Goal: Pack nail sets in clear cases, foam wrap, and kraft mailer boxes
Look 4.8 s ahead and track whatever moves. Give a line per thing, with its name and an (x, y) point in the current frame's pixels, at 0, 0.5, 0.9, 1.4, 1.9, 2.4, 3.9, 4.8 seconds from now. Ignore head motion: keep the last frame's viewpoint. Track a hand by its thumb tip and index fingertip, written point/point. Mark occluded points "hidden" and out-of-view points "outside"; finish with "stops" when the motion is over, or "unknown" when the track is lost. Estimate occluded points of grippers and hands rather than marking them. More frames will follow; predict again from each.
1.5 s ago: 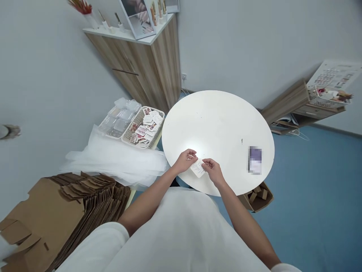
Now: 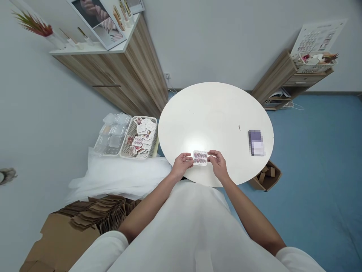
white card of purple press-on nails: (200, 158) (202, 159) (194, 159) (174, 152) (171, 148) (169, 144) stops
left hand: (194, 161)/(191, 156) (195, 165)/(192, 155) (189, 167)/(189, 151) (171, 158)/(172, 147) (168, 155)/(168, 147) (168, 158)/(171, 153) (170, 158)/(171, 153) (154, 205)/(150, 192)
right hand: (211, 157)/(210, 153) (208, 159)/(208, 153) (201, 159)/(201, 153) (180, 158)/(179, 146) (176, 155)/(177, 145) (173, 161)/(173, 154) (186, 162)/(183, 155) (171, 177)/(167, 176)

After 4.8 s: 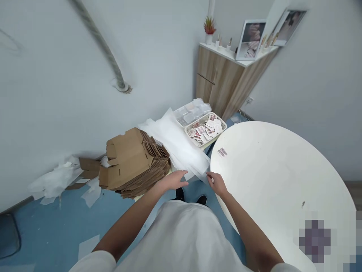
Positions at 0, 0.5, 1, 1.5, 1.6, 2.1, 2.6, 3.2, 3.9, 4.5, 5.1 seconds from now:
clear hinged plastic case: hidden hidden (175, 117) (174, 116) (172, 116) (180, 132) (216, 174) (266, 211) (268, 207) (271, 202) (278, 209)
left hand: (188, 184)/(188, 173) (175, 134)/(176, 130) (172, 117)/(167, 117) (172, 119)/(171, 120) (170, 119)/(169, 120) (175, 130)/(175, 129) (215, 165)/(216, 161) (260, 212)/(259, 201) (253, 207)/(263, 192) (261, 208)/(271, 191) (264, 213)/(275, 192)
right hand: (209, 178)/(205, 174) (190, 146)/(190, 143) (174, 123)/(175, 119) (173, 126)/(172, 119) (173, 126)/(173, 120) (185, 132)/(188, 127) (220, 181)/(224, 176) (273, 222)/(273, 218) (277, 219)/(280, 210) (270, 222)/(286, 208) (276, 223)/(284, 209)

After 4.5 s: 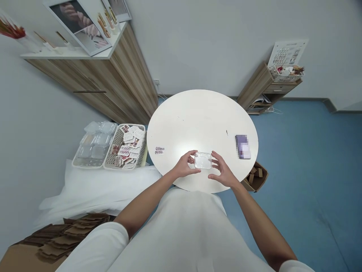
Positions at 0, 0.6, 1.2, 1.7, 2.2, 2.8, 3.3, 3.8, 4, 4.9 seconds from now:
left hand: (201, 172)/(199, 153) (203, 175)/(200, 151) (205, 178)/(203, 156) (204, 179)/(201, 158) (199, 171)/(197, 161) (201, 176)/(200, 167) (199, 174)/(197, 165) stops
right hand: (209, 176)/(212, 154) (211, 174)/(210, 159) (211, 178)/(209, 163) (210, 178)/(208, 164) (209, 172)/(207, 160) (216, 155)/(208, 159) (215, 172)/(213, 166) (209, 169)/(209, 164) (208, 170)/(208, 165) unknown

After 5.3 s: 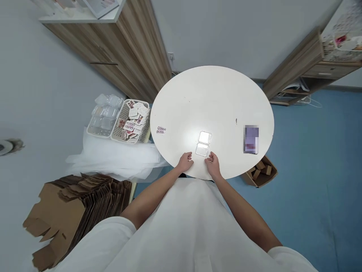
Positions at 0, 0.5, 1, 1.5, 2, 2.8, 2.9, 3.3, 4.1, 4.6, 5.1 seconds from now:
white card of purple press-on nails: (161, 130) (161, 130) (160, 130) (161, 131) (159, 132) (185, 145) (191, 148) (200, 155) (202, 150) stops
left hand: (192, 162)/(192, 153) (159, 146)/(158, 141) (158, 137)/(158, 126) (158, 136)/(161, 127) (157, 138)/(158, 128) (180, 151)/(183, 138) (185, 153)/(189, 140) (194, 160)/(198, 148) (196, 155)/(201, 145) (196, 156)/(200, 144) (195, 153)/(195, 147)
right hand: (207, 160)/(211, 152) (181, 152)/(183, 145) (166, 139)/(169, 130) (166, 137)/(168, 128) (165, 137)/(166, 128) (189, 152)/(193, 140) (194, 155)/(198, 142) (202, 162)/(206, 150) (205, 157)/(207, 146) (205, 158)/(207, 146) (206, 155)/(212, 146)

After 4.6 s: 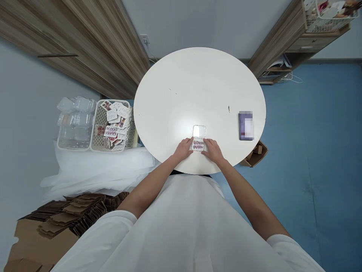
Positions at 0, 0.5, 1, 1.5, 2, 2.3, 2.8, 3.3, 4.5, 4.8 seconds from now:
white card of purple press-on nails: (198, 144) (198, 144) (194, 145) (195, 149) (193, 155) (194, 157) (197, 151) (198, 147) (205, 148) (206, 147)
clear hinged plastic case: (199, 141) (199, 142) (195, 143) (195, 145) (193, 151) (195, 153) (197, 149) (198, 147) (205, 147) (206, 146)
left hand: (192, 152)/(195, 139) (191, 150)/(190, 143) (188, 148)/(189, 144) (187, 149)/(187, 146) (186, 154)/(190, 150) (186, 155)/(190, 150) (188, 149)/(192, 146) (189, 145)/(193, 144) (199, 152)/(198, 158) (197, 158)/(192, 138)
right hand: (202, 152)/(203, 139) (203, 150)/(207, 139) (202, 149)/(202, 139) (204, 152)/(204, 140) (204, 153)/(202, 144) (206, 145)/(201, 141) (208, 145)/(205, 140) (208, 149)/(207, 139) (212, 152)/(214, 138) (212, 151)/(215, 137)

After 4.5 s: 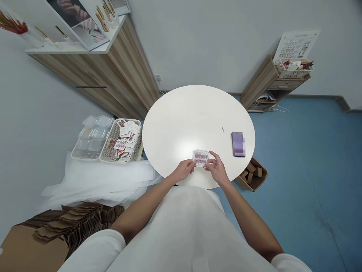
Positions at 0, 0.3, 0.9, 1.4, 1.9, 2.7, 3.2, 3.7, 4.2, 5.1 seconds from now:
white card of purple press-on nails: (201, 159) (202, 158) (190, 158) (162, 151) (153, 145) (153, 142) stops
clear hinged plastic case: (201, 158) (202, 157) (190, 157) (162, 150) (153, 145) (153, 142) stops
left hand: (196, 162)/(195, 169) (194, 167)/(190, 151) (186, 167)/(186, 150) (160, 159)/(158, 146) (152, 153)/(151, 145) (151, 151)/(150, 142) (152, 152)/(148, 142) (153, 164)/(147, 156) (150, 189)/(148, 182) (117, 196)/(115, 188)
right hand: (207, 163)/(209, 152) (207, 162)/(210, 151) (195, 162)/(199, 150) (168, 159)/(171, 144) (158, 151)/(161, 141) (157, 150)/(161, 139) (156, 152)/(162, 140) (167, 163)/(172, 151) (174, 177)/(173, 172) (128, 180)/(124, 177)

